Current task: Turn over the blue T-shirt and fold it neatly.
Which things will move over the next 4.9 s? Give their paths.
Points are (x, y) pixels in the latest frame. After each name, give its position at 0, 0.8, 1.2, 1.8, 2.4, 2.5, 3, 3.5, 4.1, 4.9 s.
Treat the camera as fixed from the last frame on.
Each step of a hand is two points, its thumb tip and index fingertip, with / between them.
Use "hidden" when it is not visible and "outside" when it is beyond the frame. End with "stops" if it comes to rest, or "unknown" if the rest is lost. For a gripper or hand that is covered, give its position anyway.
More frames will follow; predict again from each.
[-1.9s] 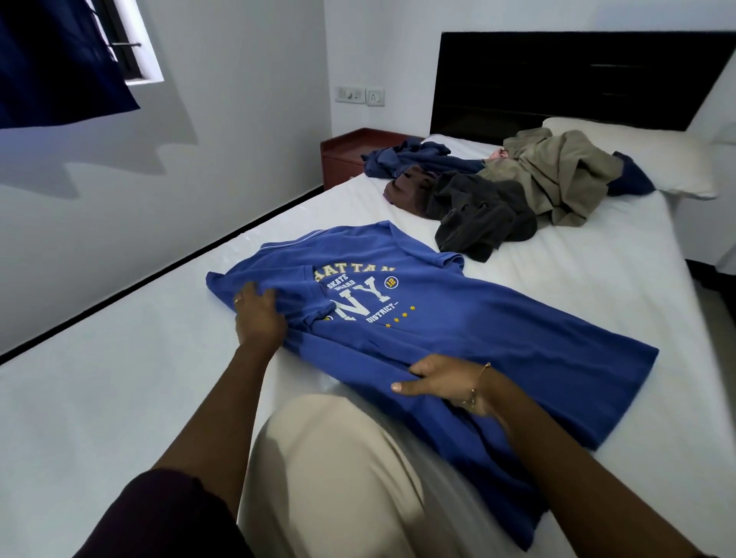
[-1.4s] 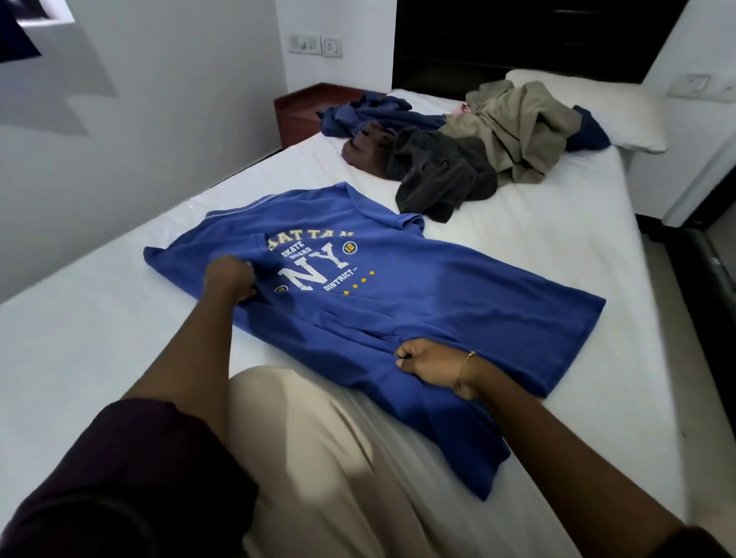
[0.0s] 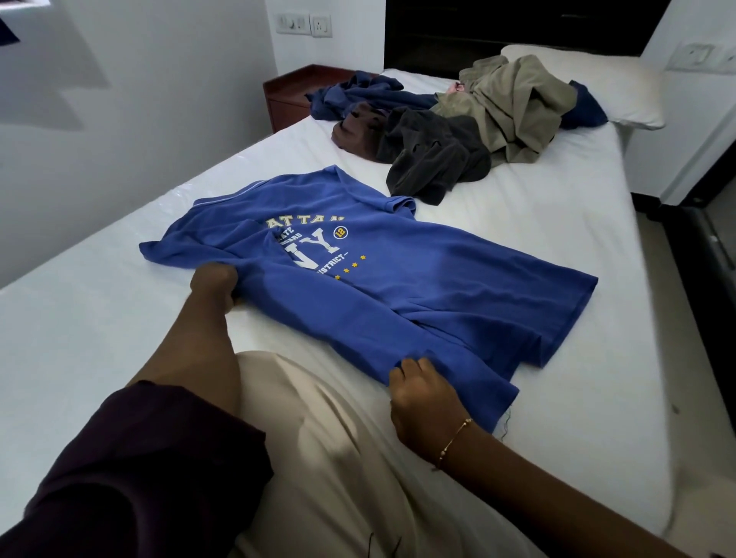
blue polo T-shirt: (374, 280) (378, 299) (376, 306) (377, 307) (379, 305) (380, 304) (382, 283) (340, 276) (339, 269) (331, 273)
left hand: (237, 275)/(228, 270) (225, 296)/(199, 274) (292, 280)/(314, 273) (297, 306)/(312, 302) (307, 270)/(308, 265) (297, 252)/(297, 248) (180, 235)/(168, 232) (171, 238)/(170, 246) (184, 213)/(181, 226) (156, 229)/(136, 249)
right hand: (396, 421)/(402, 398) (376, 438)/(396, 447) (392, 387)/(399, 382) (404, 425)/(394, 420) (425, 355)/(430, 326) (392, 339)/(398, 316) (280, 251)/(291, 247) (248, 222)/(256, 222) (265, 224)/(277, 214) (258, 222)/(251, 206)

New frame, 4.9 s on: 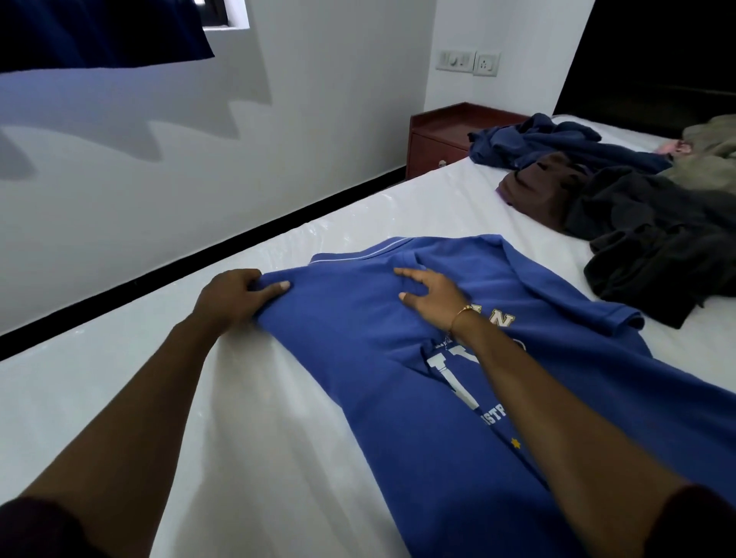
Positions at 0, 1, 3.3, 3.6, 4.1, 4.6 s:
blue polo T-shirt: (489, 397) (535, 412) (501, 404) (563, 420) (562, 437) (529, 430)
left hand: (280, 275)/(252, 297) (539, 273)/(530, 293) (417, 337)/(373, 266) (358, 296)/(359, 284) (371, 326)/(348, 300) (532, 356)/(529, 327)
right hand: (400, 292)/(395, 267) (609, 231)/(607, 231) (459, 329)/(453, 311) (449, 329)/(446, 324) (453, 382)/(452, 392) outside

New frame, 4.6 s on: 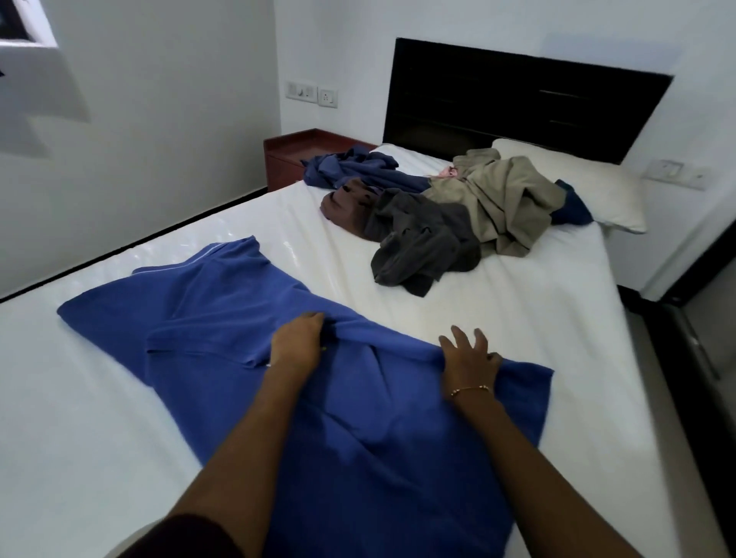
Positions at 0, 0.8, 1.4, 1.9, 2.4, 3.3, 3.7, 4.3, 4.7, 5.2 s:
blue polo T-shirt: (322, 385) (308, 407) (302, 429) (307, 421) (305, 422) (280, 405) (264, 400) (290, 375) (297, 379) (302, 399)
left hand: (319, 331)/(321, 311) (299, 340)/(297, 336) (285, 352)/(283, 324) (290, 320)/(291, 297) (269, 350)/(281, 329) (176, 329)/(166, 333) (122, 281)/(130, 300) (191, 306)/(175, 302) (170, 330)/(152, 317) (195, 335)/(129, 306)
right hand: (450, 363)/(443, 336) (465, 522)/(452, 499) (458, 547)/(482, 518) (522, 407)/(510, 406) (452, 487)/(459, 495) (256, 347)/(255, 307) (230, 345)/(229, 334) (213, 324)/(215, 329) (201, 376)/(199, 355) (309, 393)/(301, 379)

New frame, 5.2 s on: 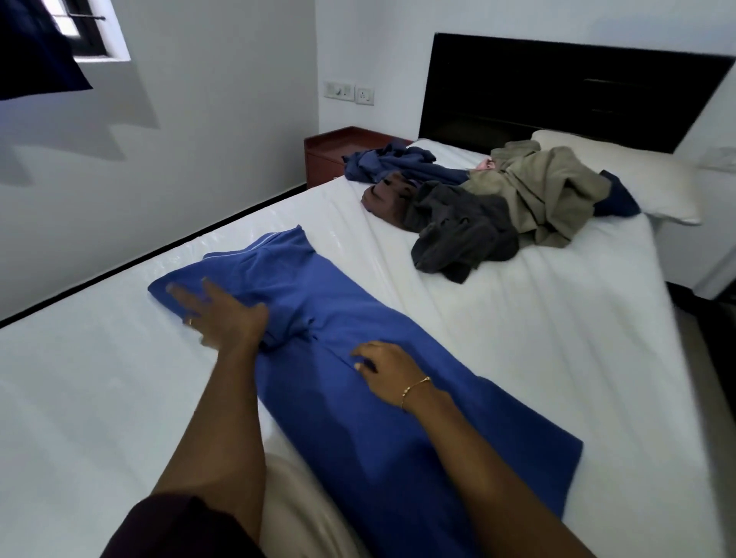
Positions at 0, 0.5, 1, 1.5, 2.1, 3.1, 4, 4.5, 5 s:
blue polo T-shirt: (351, 368) (349, 373) (361, 383) (327, 343) (303, 329) (331, 339) (367, 364) (358, 358) (354, 350)
left hand: (260, 308)/(206, 281) (536, 518)/(506, 462) (516, 545)/(515, 488) (368, 367)/(403, 352) (308, 341)/(314, 337) (413, 454)/(398, 423) (361, 353)/(366, 361) (345, 349)/(347, 331) (422, 417)/(423, 373)
right hand: (358, 363)/(350, 351) (511, 408)/(505, 380) (537, 445)/(542, 436) (476, 321)/(470, 318) (381, 318)/(413, 310) (477, 362)/(462, 358) (433, 280)/(433, 292) (433, 318)/(445, 323) (466, 342)/(479, 345)

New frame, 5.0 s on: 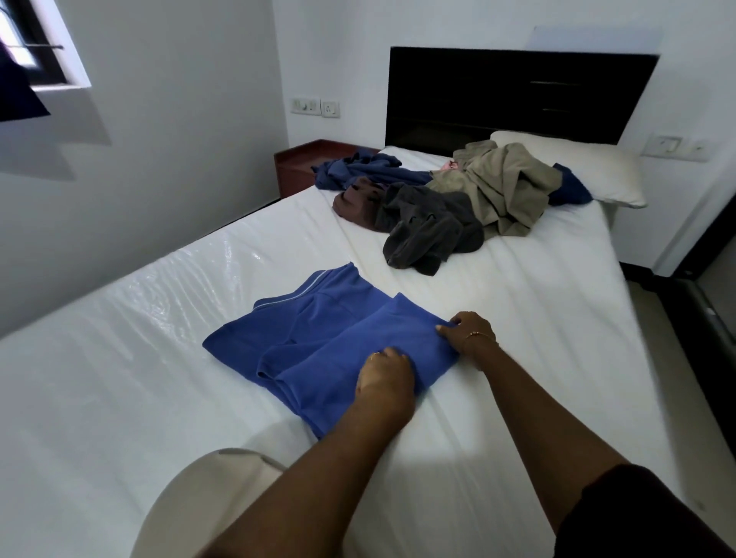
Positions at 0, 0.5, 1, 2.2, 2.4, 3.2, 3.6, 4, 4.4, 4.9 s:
blue polo T-shirt: (331, 343) (387, 354) (367, 361) (391, 360) (401, 368) (393, 368) (400, 364) (399, 361) (402, 365) (405, 364)
left hand: (399, 396)/(398, 356) (380, 326)/(390, 322) (351, 335)/(314, 344) (487, 357)/(492, 326) (375, 304)/(381, 292) (352, 314)/(346, 324) (334, 335)/(347, 324) (349, 332)/(350, 328) (341, 348)/(353, 340) (322, 307)/(316, 328)
right hand: (437, 325)/(450, 327) (469, 260)/(465, 258) (365, 300)/(376, 296) unknown

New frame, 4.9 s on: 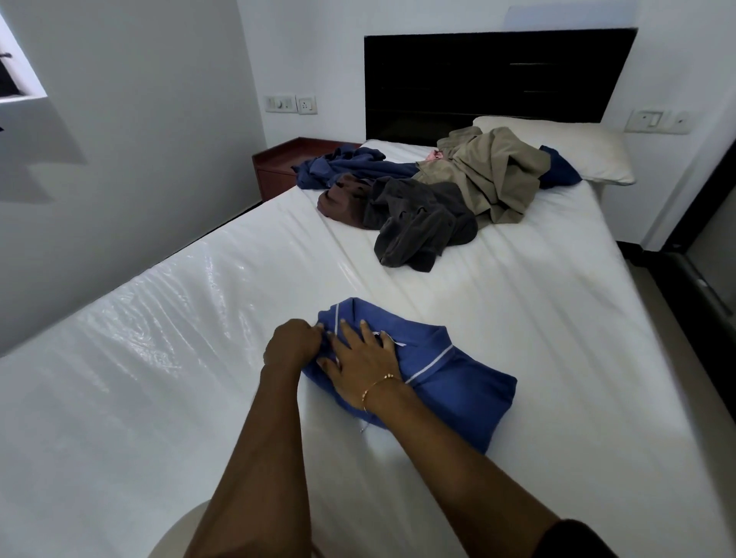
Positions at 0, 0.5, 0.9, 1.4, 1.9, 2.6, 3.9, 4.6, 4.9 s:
blue polo T-shirt: (408, 372) (403, 375) (416, 379) (401, 376) (232, 379) outside outside outside outside
left hand: (315, 318)/(311, 340) (321, 326)/(317, 339) (330, 368)/(330, 372) (329, 334)/(339, 350) (110, 368)/(128, 371) outside outside (62, 380)/(23, 368) (309, 279)/(297, 264)
right hand: (324, 349)/(330, 320) (378, 386)/(397, 377) (442, 372)/(469, 376) (469, 360)/(472, 375) (285, 339)/(284, 354) outside/(2, 421) outside (100, 342)/(112, 348) (323, 278)/(319, 283)

